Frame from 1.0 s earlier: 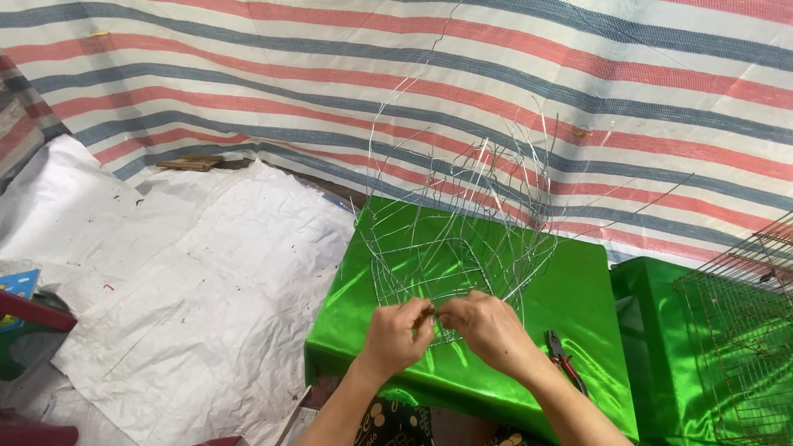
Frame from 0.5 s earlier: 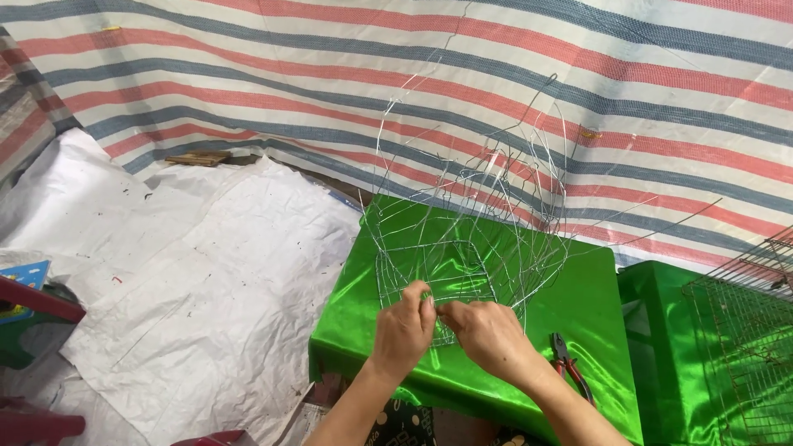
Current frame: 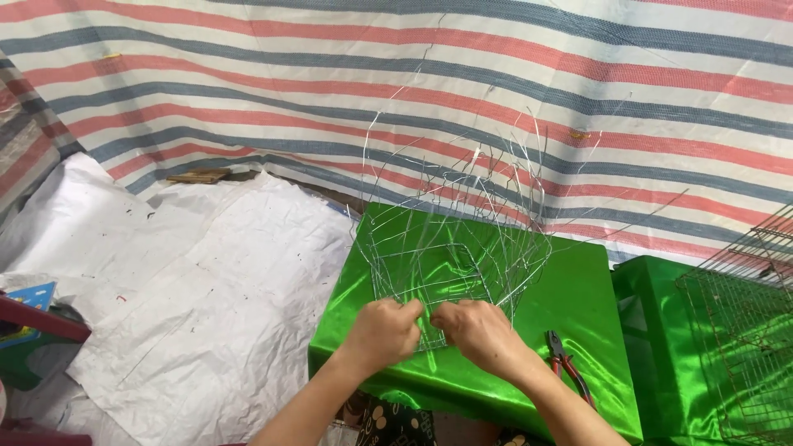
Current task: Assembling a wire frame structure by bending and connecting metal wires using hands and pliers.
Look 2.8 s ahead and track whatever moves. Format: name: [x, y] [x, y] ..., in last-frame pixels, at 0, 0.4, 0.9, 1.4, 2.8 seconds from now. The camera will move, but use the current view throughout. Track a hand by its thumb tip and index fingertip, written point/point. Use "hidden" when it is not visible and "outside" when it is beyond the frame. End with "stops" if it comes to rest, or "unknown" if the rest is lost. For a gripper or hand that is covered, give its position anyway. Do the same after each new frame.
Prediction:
left hand: [404, 324]/[410, 327] [419, 322]/[424, 326] [396, 333]/[405, 342] [413, 328]/[422, 313] [427, 340]/[405, 313]
right hand: [442, 313]/[449, 338] [441, 317]/[443, 333] [420, 325]/[438, 329] [426, 320]/[442, 323] [458, 367]/[456, 355]

